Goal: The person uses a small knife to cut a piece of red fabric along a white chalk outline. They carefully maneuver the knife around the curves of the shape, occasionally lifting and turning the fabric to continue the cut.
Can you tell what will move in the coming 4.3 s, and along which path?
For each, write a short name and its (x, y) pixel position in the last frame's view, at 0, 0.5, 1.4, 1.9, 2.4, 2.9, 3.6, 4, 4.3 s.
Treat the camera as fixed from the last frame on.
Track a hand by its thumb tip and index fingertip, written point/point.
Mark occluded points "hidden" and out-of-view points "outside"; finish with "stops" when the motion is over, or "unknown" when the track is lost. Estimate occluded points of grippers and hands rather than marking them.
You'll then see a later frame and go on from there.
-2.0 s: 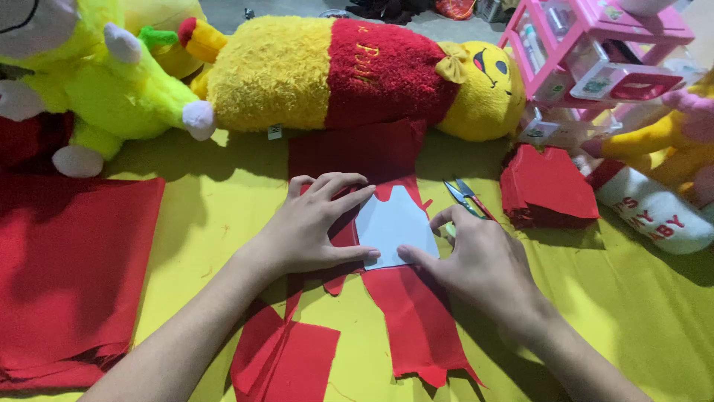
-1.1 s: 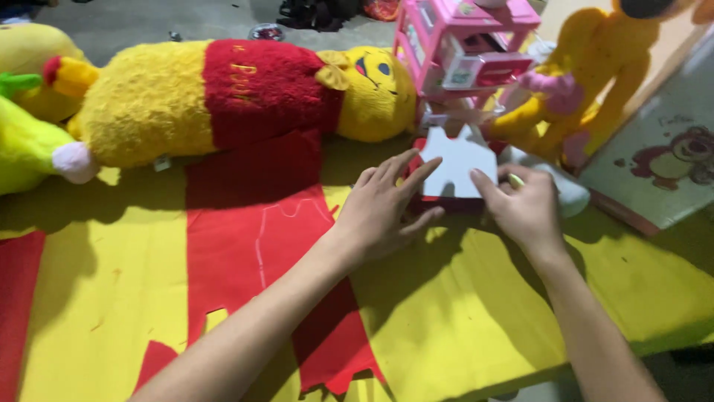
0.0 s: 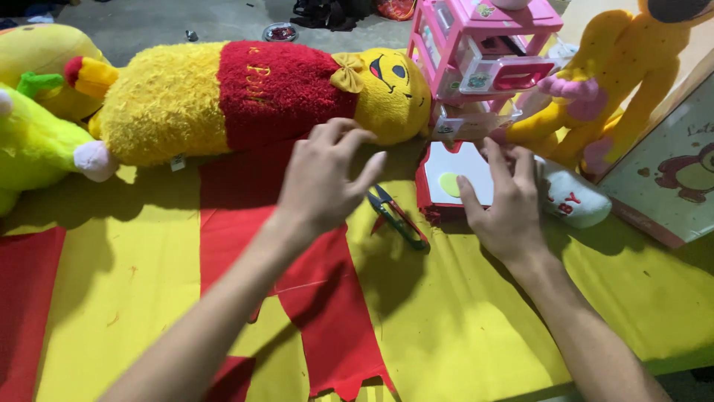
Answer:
black thread snips: (397, 218) (377, 206) (345, 208) (344, 224) (351, 207) (355, 214) (347, 213) (343, 225) (336, 224)
red fabric with chalk outline: (296, 268) (298, 260) (297, 282) (286, 292) (296, 281) (287, 281) stops
left hand: (380, 160)/(374, 142) (298, 238)/(299, 196) (291, 226)/(283, 210) (283, 225)/(281, 186) (269, 215)/(251, 201) (272, 231)/(277, 194) (267, 221)/(278, 193) (273, 239)/(273, 182) (274, 242)/(273, 180)
right hand: (461, 179)/(486, 140) (381, 239)/(377, 211) (340, 228)/(338, 208) (337, 237)/(340, 243) (347, 218)/(350, 227) (350, 229)/(350, 229) (349, 223)/(340, 217) (361, 217)/(384, 252) (359, 219)/(381, 255)

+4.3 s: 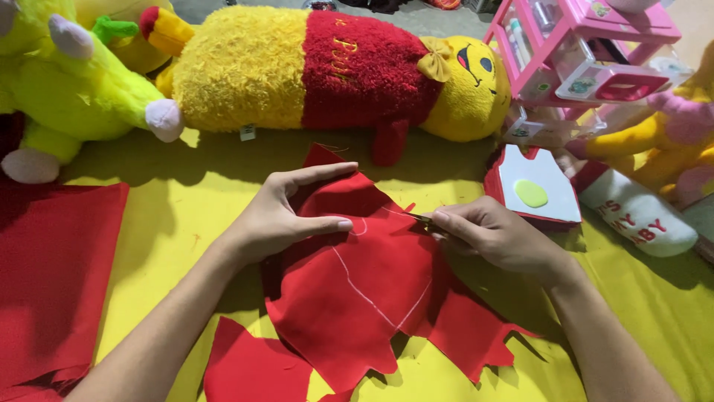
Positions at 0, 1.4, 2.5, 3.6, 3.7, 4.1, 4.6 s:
black thread snips: (424, 220) (422, 222) (434, 239) (418, 231) stops
left hand: (351, 229)/(353, 164) (351, 232)/(357, 167) (339, 196)/(364, 196) (362, 239)/(369, 192) stops
right hand: (435, 216)/(455, 256) (436, 217)/(463, 251) (411, 252)/(404, 240) (421, 229)/(439, 267) (428, 228)/(431, 264) (429, 229)/(419, 257) (422, 233)/(413, 264)

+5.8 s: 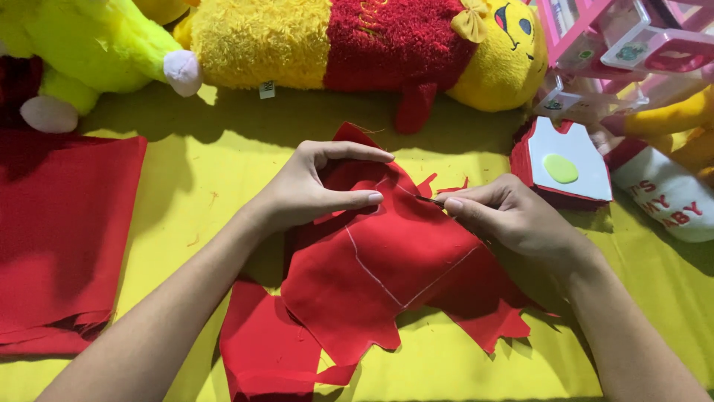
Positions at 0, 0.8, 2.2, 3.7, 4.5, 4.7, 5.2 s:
left hand: (381, 200)/(388, 153) (386, 201)/(394, 157) (392, 201)/(389, 174) (390, 193)/(386, 168) (391, 191)/(384, 171) stops
right hand: (442, 209)/(422, 213) (443, 208)/(417, 205) (441, 211)/(416, 195) (440, 200)/(416, 186) (443, 205)/(418, 196) (442, 205)/(417, 194) (440, 202)/(415, 183)

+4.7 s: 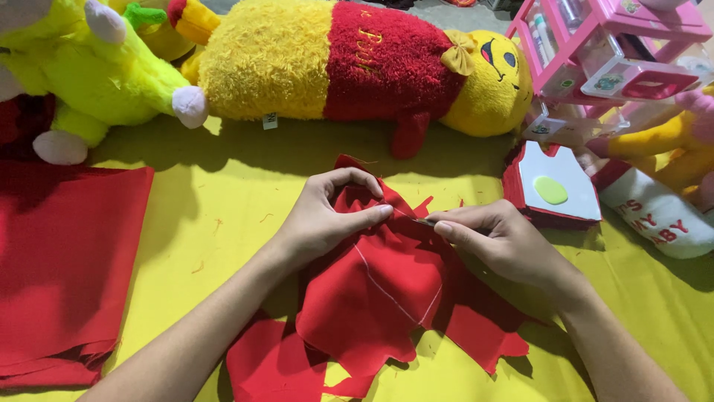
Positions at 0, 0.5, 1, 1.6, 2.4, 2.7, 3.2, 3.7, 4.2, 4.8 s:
right hand: (440, 230)/(415, 219) (438, 226)/(413, 208) (437, 226)/(414, 207) (438, 226)/(414, 208) (439, 227)/(415, 209) (436, 228)/(412, 210) (434, 227)/(407, 211) (434, 229)/(408, 212) (431, 226)/(408, 214) (427, 223)/(403, 210)

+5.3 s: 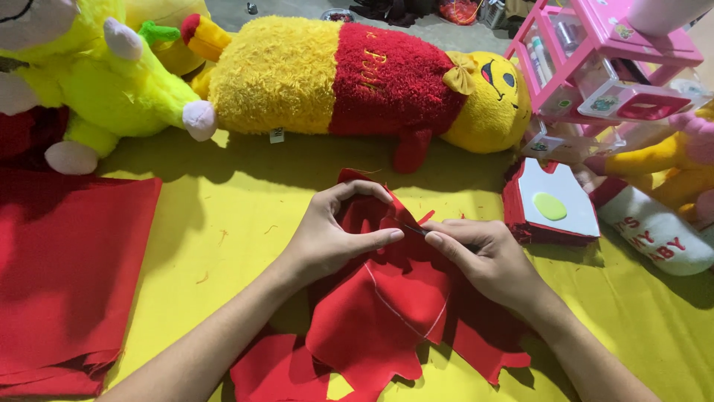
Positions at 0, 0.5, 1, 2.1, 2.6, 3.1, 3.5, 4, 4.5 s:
black thread snips: (422, 230) (420, 230) (417, 231) (422, 221) (444, 216) (463, 217) (447, 222) (496, 176) (481, 204)
red fabric with chalk outline: (394, 295) (394, 296) (396, 295) (395, 287) (390, 276) (405, 269) (405, 292) (412, 221) (407, 220)
left hand: (400, 238)/(394, 200) (401, 237)/(395, 198) (403, 236)/(397, 198) (390, 222)/(391, 183) (374, 213)/(373, 162) (376, 220)/(366, 149) (396, 260)/(393, 161) (337, 164)/(303, 145) (348, 211)/(387, 274)
right hand: (428, 234)/(405, 218) (425, 235)/(404, 221) (425, 235)/(406, 224) (430, 225)/(416, 223) (429, 222)/(421, 219) (449, 229)/(438, 218) (419, 231)/(409, 221) (466, 174)/(450, 195) (455, 194)/(469, 240)

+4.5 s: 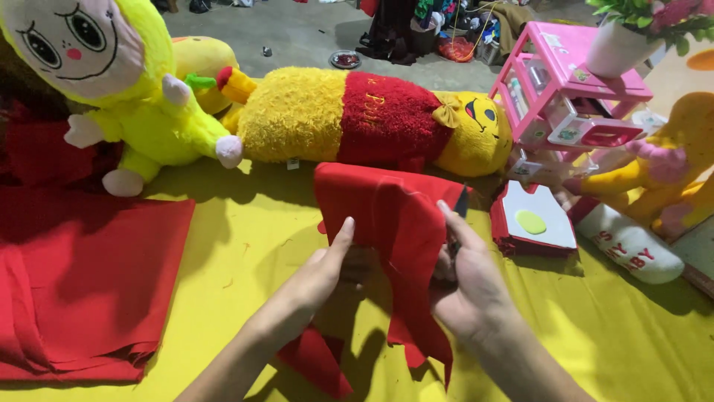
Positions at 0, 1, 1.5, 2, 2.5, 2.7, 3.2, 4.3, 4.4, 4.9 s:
black thread snips: (460, 212) (465, 218) (462, 219) (454, 222) (402, 257) (409, 217) (430, 224) (405, 229) (402, 228) (443, 222)
red fabric with chalk outline: (399, 227) (397, 220) (390, 213) (383, 212) (372, 208) (375, 212) (372, 206) (373, 204) (374, 202) (394, 222)
left hand: (351, 219)/(384, 273) (384, 239)/(364, 187) (392, 210)/(361, 166) (364, 204)/(375, 188) (366, 202)/(355, 185) (366, 201)/(357, 188) (371, 210)/(358, 183) (369, 204)/(360, 190) (368, 203)/(358, 187) (411, 248)/(386, 192)
right hand: (439, 205)/(450, 242) (435, 217)/(442, 234) (427, 222)/(433, 225) (416, 223)/(418, 222) (412, 263)/(391, 287) (401, 226)/(379, 225) (412, 221)/(401, 234) (414, 228)/(420, 260) (412, 232)/(424, 259) (420, 226)/(418, 228)

